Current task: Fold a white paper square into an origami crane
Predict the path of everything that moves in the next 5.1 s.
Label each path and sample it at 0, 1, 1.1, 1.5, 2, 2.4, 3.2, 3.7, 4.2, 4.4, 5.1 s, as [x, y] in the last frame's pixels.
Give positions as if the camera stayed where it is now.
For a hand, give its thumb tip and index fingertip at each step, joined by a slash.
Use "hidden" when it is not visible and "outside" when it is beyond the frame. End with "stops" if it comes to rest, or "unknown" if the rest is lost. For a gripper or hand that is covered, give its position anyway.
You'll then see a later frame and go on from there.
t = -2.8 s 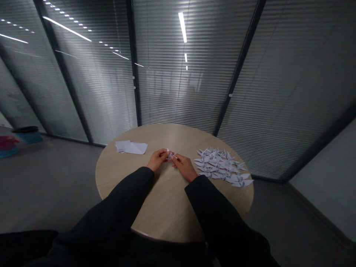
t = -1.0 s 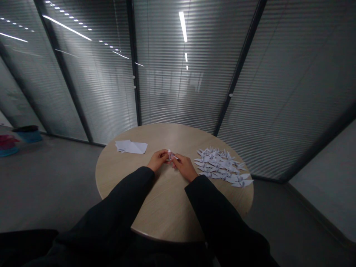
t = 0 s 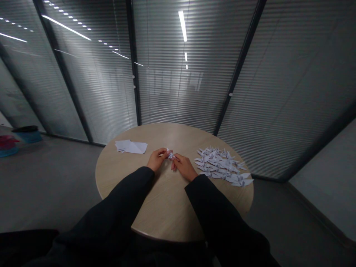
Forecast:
left hand: [172, 152]/[171, 154] [173, 155]/[172, 154] [173, 155]/[173, 154] [172, 153]/[171, 153] [168, 150]/[167, 151] [166, 151]/[167, 151] [164, 152]/[166, 150] [164, 152]/[166, 150] [164, 150]/[165, 150] [165, 150]/[165, 150] [169, 152]/[167, 150]

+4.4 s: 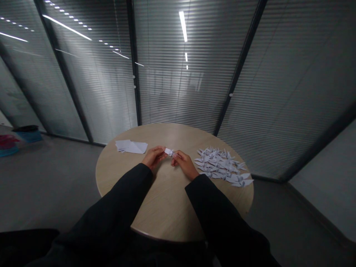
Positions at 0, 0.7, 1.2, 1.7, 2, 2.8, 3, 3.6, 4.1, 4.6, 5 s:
white paper origami crane: [170, 153] [172, 153] [172, 149] [171, 155] [171, 158] [168, 158] [168, 158] [170, 160] stops
left hand: [165, 149]/[165, 150] [169, 151]/[167, 149] [167, 150]/[166, 148] [168, 150]/[171, 147] [170, 154]/[170, 154] [169, 153]/[169, 154] [170, 154]/[169, 154] [173, 157]/[170, 158] stops
right hand: [173, 154]/[172, 158] [175, 153]/[175, 157] [181, 149]/[180, 154] [178, 152]/[179, 157] [177, 153]/[178, 158] [172, 158]/[172, 153] [172, 159]/[172, 153] [172, 159]/[171, 153] [173, 157]/[172, 156] stops

